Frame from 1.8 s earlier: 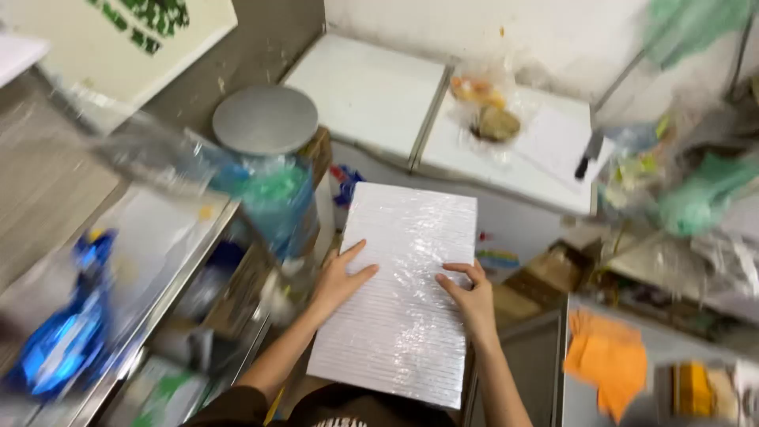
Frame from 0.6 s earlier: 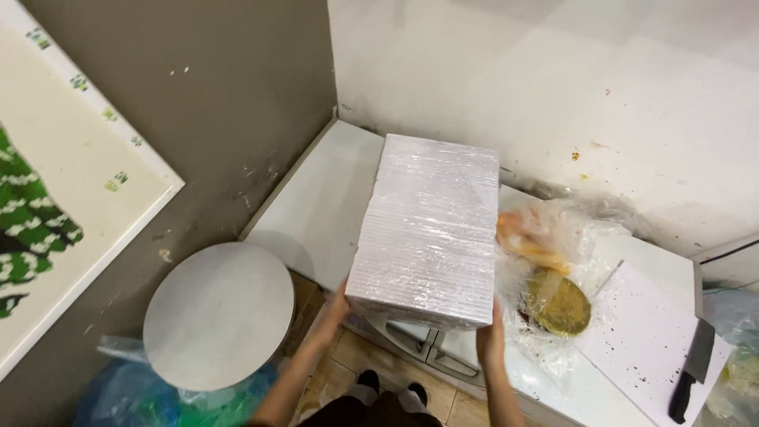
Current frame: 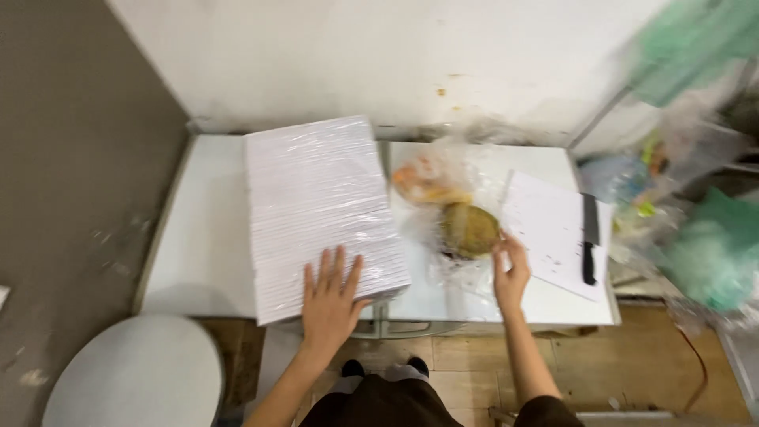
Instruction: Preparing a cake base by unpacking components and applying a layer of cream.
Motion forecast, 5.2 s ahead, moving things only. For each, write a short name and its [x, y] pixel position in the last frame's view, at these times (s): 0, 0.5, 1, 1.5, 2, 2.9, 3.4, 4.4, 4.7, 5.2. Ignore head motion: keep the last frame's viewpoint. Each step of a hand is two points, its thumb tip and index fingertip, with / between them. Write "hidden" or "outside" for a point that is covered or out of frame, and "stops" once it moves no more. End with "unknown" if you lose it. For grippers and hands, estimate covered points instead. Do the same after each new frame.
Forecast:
black-handled kitchen knife: [589, 237] [589, 227] [582, 209] [332, 219] [459, 345] [424, 350] [363, 313] [409, 340] [396, 345] [407, 337]
left hand: [372, 300]/[358, 256] [399, 278]/[377, 242] [349, 292]/[326, 260] [340, 299]/[317, 269] [337, 270]/[322, 253] [347, 303]/[350, 271] [323, 284]/[321, 256] [351, 324]/[344, 299] [345, 314]/[350, 289] [354, 361]/[341, 359]
right hand: [494, 248]/[494, 240] [575, 263]/[596, 246] [577, 233]/[579, 226] [360, 237]/[344, 215] [495, 378]/[484, 352] [442, 380]/[446, 362] [381, 329]/[375, 312] [421, 366]/[426, 355] [402, 358]/[406, 344] [413, 357]/[417, 342]

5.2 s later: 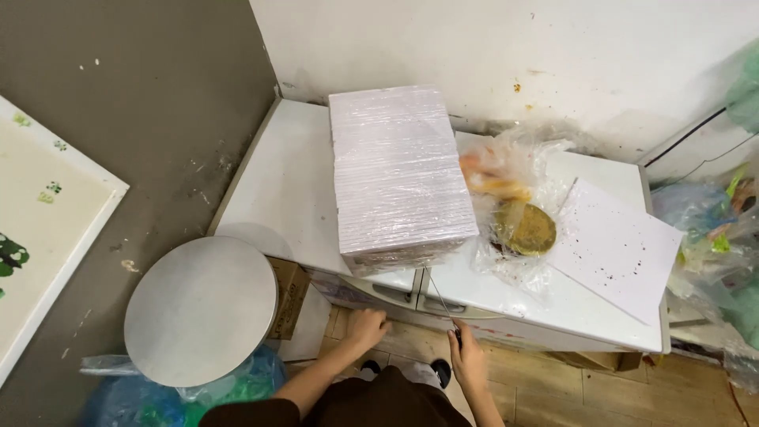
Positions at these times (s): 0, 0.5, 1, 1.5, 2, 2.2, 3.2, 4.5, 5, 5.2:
black-handled kitchen knife: [447, 312] [434, 312] [419, 296] [428, 304] [438, 329] [446, 329] [432, 312] [446, 320] [439, 305] [440, 305]
left hand: [389, 327]/[377, 323] [397, 279]/[397, 295] [397, 286]/[393, 300] [401, 284]/[394, 295] [403, 272]/[412, 255] [398, 271]/[415, 251] [396, 262]/[397, 265] [391, 268]/[394, 274] [391, 269]/[394, 268] [393, 268]/[394, 267]
right hand: [450, 331]/[456, 319] [434, 332]/[442, 319] [414, 310]/[420, 302] [427, 325]/[433, 328] [439, 352]/[440, 356] [449, 352]/[452, 355] [441, 336]/[444, 337] [454, 346]/[454, 347] [446, 317]/[455, 315] [447, 317]/[455, 315]

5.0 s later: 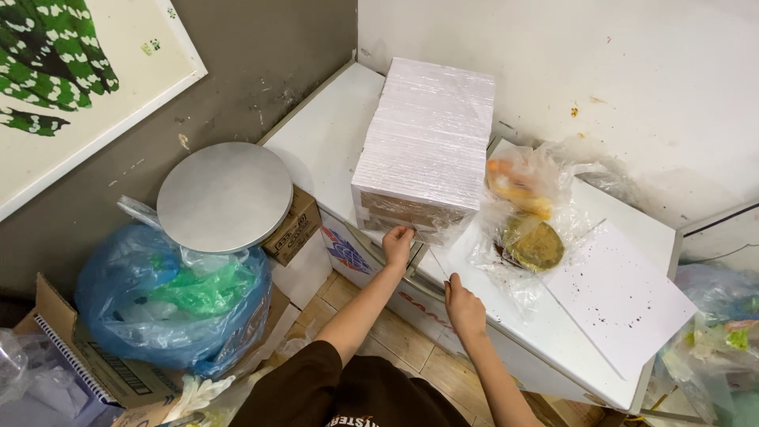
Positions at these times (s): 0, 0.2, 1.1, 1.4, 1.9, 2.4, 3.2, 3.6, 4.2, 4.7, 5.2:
black-handled kitchen knife: [442, 272] [443, 272] [435, 316] [445, 299] [454, 288] [451, 271] [425, 266] [426, 269] [442, 257] [429, 237] [441, 253]
left hand: [411, 230]/[413, 231] [412, 230]/[413, 231] [417, 234]/[419, 224] [413, 248]/[421, 231] [420, 237]/[420, 233] [413, 237]/[413, 230] [402, 238]/[406, 230] [400, 238]/[404, 231] [405, 241]/[401, 240] [406, 238]/[402, 238] [406, 233]/[403, 233]
right hand: [445, 283]/[454, 286] [446, 284]/[454, 286] [443, 336]/[453, 340] [451, 322]/[458, 327] [459, 314]/[464, 321] [455, 300]/[461, 305] [432, 292]/[442, 294] [432, 294]/[441, 290] [455, 271]/[464, 277] [452, 242]/[453, 246] [450, 262]/[460, 263]

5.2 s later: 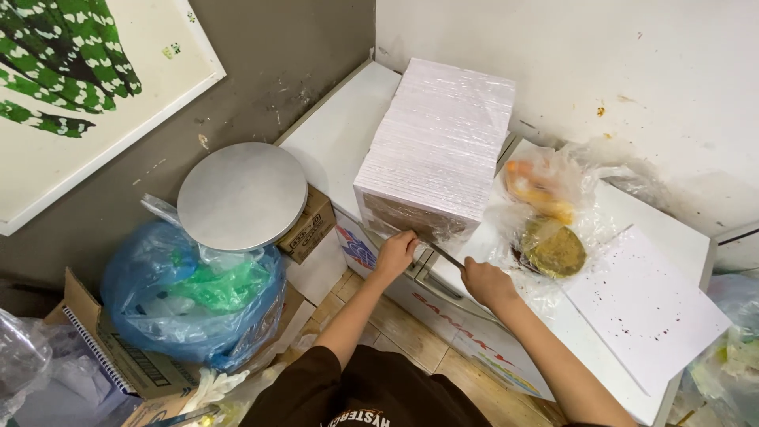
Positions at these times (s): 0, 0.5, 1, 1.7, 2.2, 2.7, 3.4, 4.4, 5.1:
black-handled kitchen knife: [452, 260] [449, 270] [442, 283] [427, 275] [425, 274] [423, 278] [455, 308] [621, 311] [609, 302]
left hand: [416, 239]/[413, 239] [416, 238]/[413, 240] [418, 243]/[414, 239] [411, 242]/[409, 233] [406, 240]/[408, 234] [405, 242]/[403, 241] [412, 227]/[400, 230] [407, 236]/[400, 243] [403, 230]/[398, 231]
right hand: [461, 270]/[472, 271] [456, 281]/[464, 284] [448, 305]/[451, 309] [429, 297]/[434, 303] [426, 290]/[432, 293] [424, 296]/[431, 298] [460, 330]/[468, 334] [604, 332]/[616, 339] [414, 256]/[408, 249]

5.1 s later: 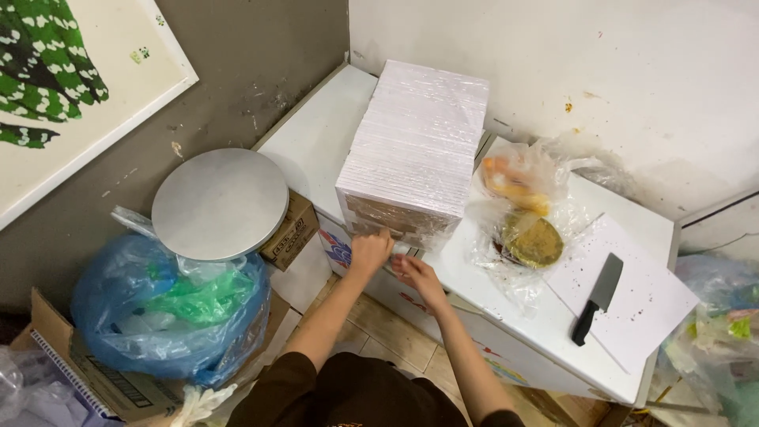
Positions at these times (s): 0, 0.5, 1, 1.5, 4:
left hand: [389, 235]/[384, 236] [387, 227]/[396, 229] [370, 231]/[375, 239] [378, 222]/[394, 239] [418, 229]/[417, 239]
right hand: [402, 262]/[395, 255] [411, 227]/[403, 230] [410, 226]/[406, 236] [412, 237]/[403, 234] outside

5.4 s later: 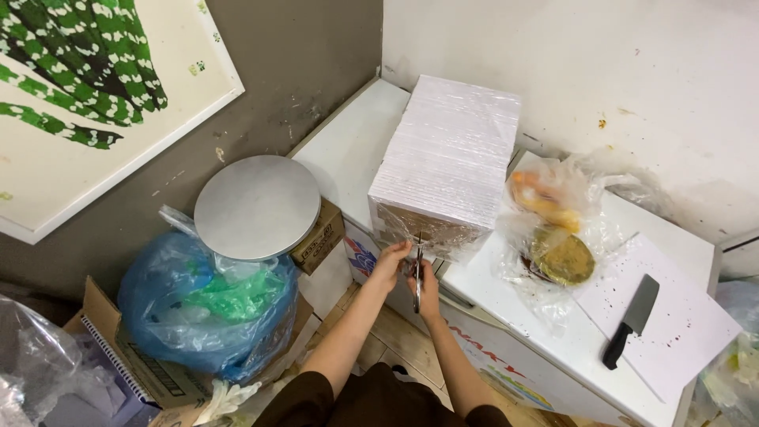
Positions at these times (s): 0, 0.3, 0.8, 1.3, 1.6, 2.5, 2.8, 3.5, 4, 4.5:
metal scissors: [419, 272] [417, 259] [413, 243] [439, 229] [477, 263] [455, 226] [441, 225] [421, 221] [424, 228] [403, 167]
left hand: [409, 244]/[411, 245] [405, 242]/[408, 245] [400, 251]/[402, 249] [402, 240]/[399, 244] [421, 228]/[407, 227] [409, 228]/[405, 233] [411, 234]/[407, 236] [390, 250]/[388, 251] [369, 259]/[366, 259] [379, 215]/[370, 230]
right hand: [406, 275]/[414, 262] [401, 259]/[419, 243] [401, 247]/[417, 236] [423, 245]/[429, 227] [465, 274]/[467, 262] [438, 236]/[451, 233] [427, 239]/[453, 238] [403, 235]/[432, 232] [409, 246]/[431, 228] [398, 187]/[417, 161]

